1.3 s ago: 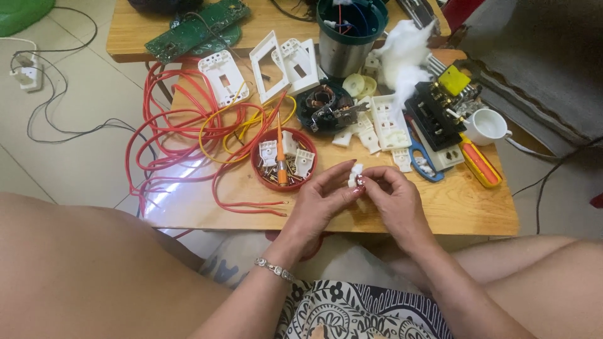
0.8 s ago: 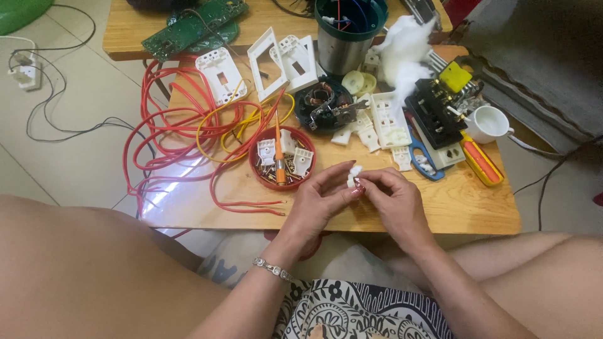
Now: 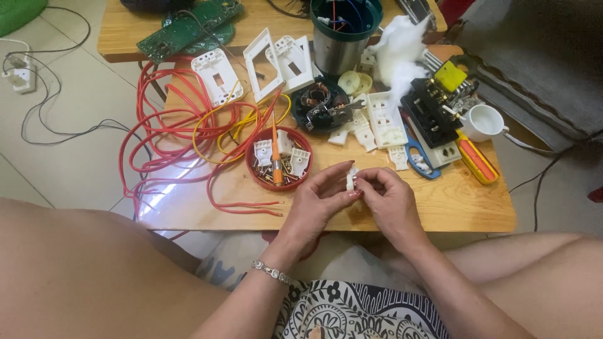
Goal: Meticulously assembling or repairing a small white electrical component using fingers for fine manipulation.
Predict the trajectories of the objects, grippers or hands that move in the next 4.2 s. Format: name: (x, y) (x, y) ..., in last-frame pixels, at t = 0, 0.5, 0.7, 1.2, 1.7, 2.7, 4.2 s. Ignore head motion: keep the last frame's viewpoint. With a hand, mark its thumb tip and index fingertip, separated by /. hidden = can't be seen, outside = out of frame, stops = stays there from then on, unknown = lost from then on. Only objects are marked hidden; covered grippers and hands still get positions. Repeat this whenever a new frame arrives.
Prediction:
left hand: (362, 197)/(348, 163) (358, 189)/(348, 164) (361, 196)/(349, 166) (358, 193)/(345, 163) (360, 193)/(347, 166) (358, 194)/(345, 164) (353, 181)/(347, 166)

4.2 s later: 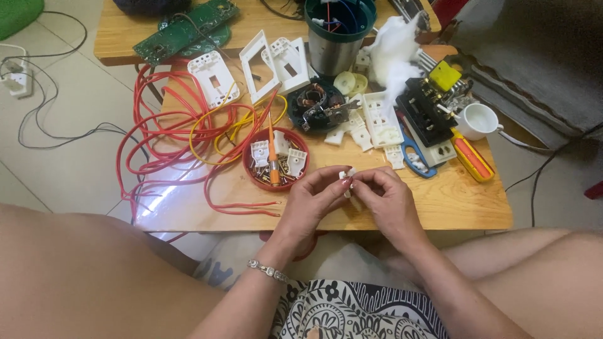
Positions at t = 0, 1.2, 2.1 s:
left hand: (350, 181)/(345, 167) (359, 188)/(351, 169) (358, 198)/(348, 161)

